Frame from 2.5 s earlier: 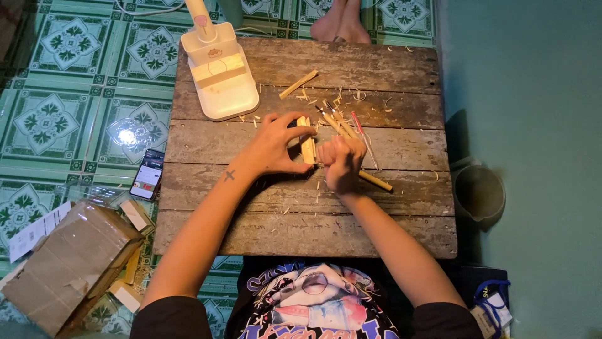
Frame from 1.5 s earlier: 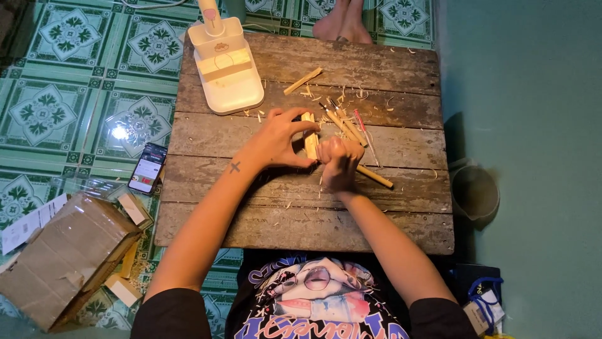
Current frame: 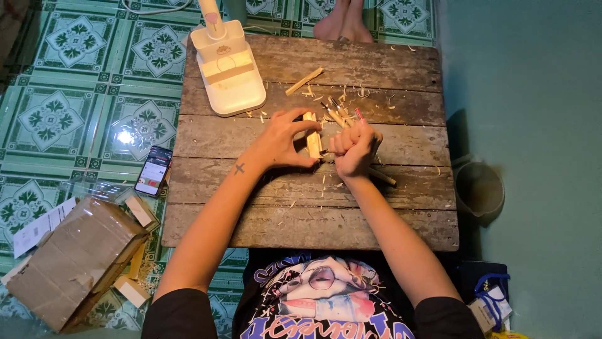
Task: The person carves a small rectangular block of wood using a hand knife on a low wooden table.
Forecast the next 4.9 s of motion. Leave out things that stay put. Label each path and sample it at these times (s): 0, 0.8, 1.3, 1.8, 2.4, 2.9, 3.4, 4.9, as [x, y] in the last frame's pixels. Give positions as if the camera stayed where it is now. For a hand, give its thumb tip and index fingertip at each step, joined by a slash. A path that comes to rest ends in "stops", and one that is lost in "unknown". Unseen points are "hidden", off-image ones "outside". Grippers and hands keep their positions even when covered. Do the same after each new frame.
wooden-handled carving knife: [328, 152] [333, 150] [336, 149] [331, 152] [330, 153] hidden hidden [349, 171]
right hand: [369, 117]/[362, 144] [344, 150]/[339, 174] [364, 117]/[365, 147] [353, 118]/[356, 146] [351, 118]/[353, 145] [337, 142]/[333, 169] [323, 158]/[326, 177] [347, 168]/[345, 169]

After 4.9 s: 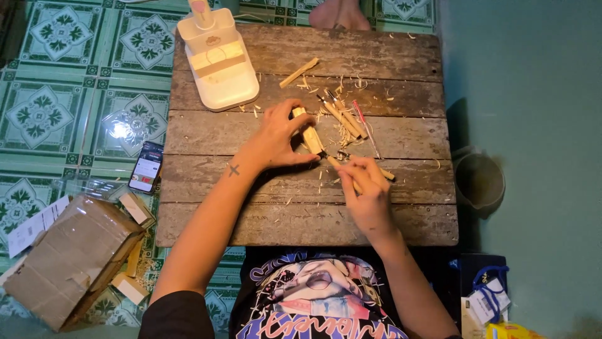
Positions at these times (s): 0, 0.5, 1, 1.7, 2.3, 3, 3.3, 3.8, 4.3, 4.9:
small pale rectangular wood block: [308, 131] [309, 137] [303, 120] [305, 120] [305, 123] [309, 123] [310, 131] [303, 133] [300, 133] [285, 117]
wooden-handled carving knife: [342, 171] [345, 168] [348, 162] [350, 163] [348, 170] [355, 175] [354, 169] [337, 172] [323, 158] [327, 147]
left hand: [317, 160]/[313, 122] [315, 149]/[311, 123] [313, 137]/[301, 105] [313, 128]/[304, 99] [310, 122]/[299, 88] [316, 127]/[303, 89] [317, 133]/[315, 99] [310, 128]/[309, 104] [298, 161]/[310, 109] [286, 153]/[285, 89]
right hand: [340, 168]/[338, 169] [346, 174]/[343, 157] [347, 166]/[342, 147] [348, 167]/[344, 148] [344, 172]/[340, 154] [352, 178]/[347, 160] [355, 170]/[347, 155] [343, 178]/[336, 165] [331, 160]/[326, 156] [336, 152]/[330, 146]

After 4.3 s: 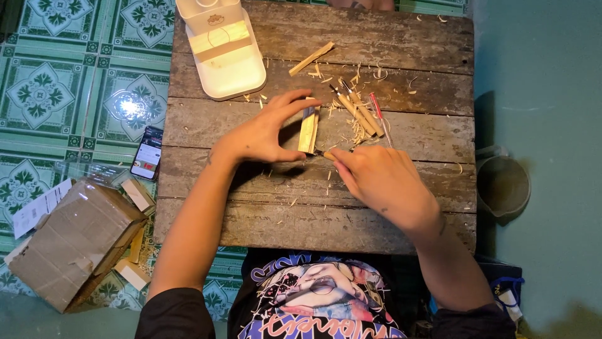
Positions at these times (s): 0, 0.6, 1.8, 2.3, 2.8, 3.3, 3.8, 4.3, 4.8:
small pale rectangular wood block: [309, 127] [294, 108] [297, 112] stops
wooden-handled carving knife: [331, 156] [336, 145] [311, 137] stops
left hand: [305, 158]/[320, 102] [293, 146]/[295, 77] [295, 149]/[300, 80] [297, 150]/[302, 81] [302, 154]/[297, 79] [300, 146]/[296, 77] [300, 143]/[295, 79] stops
right hand: [339, 160]/[334, 155] [346, 152]/[340, 144] [319, 141]/[321, 146] [320, 139]/[322, 143] [311, 95]/[319, 138] [331, 103]/[334, 141] [340, 94]/[339, 134] [341, 93]/[336, 130] [338, 120]/[331, 151]

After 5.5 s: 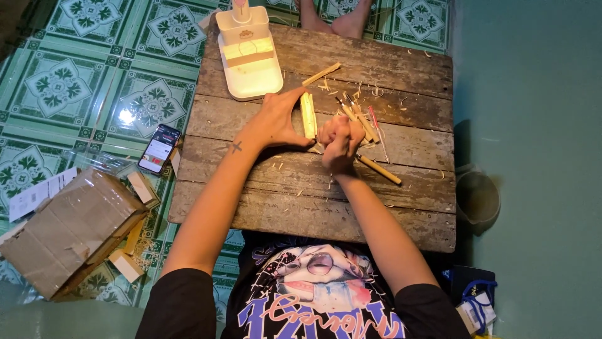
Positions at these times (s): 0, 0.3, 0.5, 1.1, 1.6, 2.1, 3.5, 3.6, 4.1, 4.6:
wooden-handled carving knife: [321, 139] [320, 141] [319, 142] [324, 135] [328, 129] [329, 132] [326, 137] [323, 138] hidden hidden
right hand: [345, 114]/[335, 145] [340, 132]/[332, 158] [341, 144]/[334, 166] [351, 95]/[350, 126] [360, 79]/[358, 110] [367, 91]/[361, 121] [368, 108]/[356, 134] [344, 112]/[336, 139] [299, 124]/[300, 138] [276, 139]/[286, 158]

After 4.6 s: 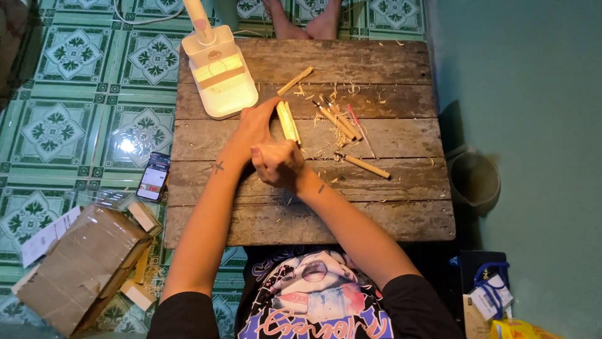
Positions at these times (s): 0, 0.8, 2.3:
wooden-handled carving knife: hidden [314, 135] [317, 116]
right hand: [253, 149]/[268, 167] [342, 93]/[341, 123] [309, 118]/[309, 120]

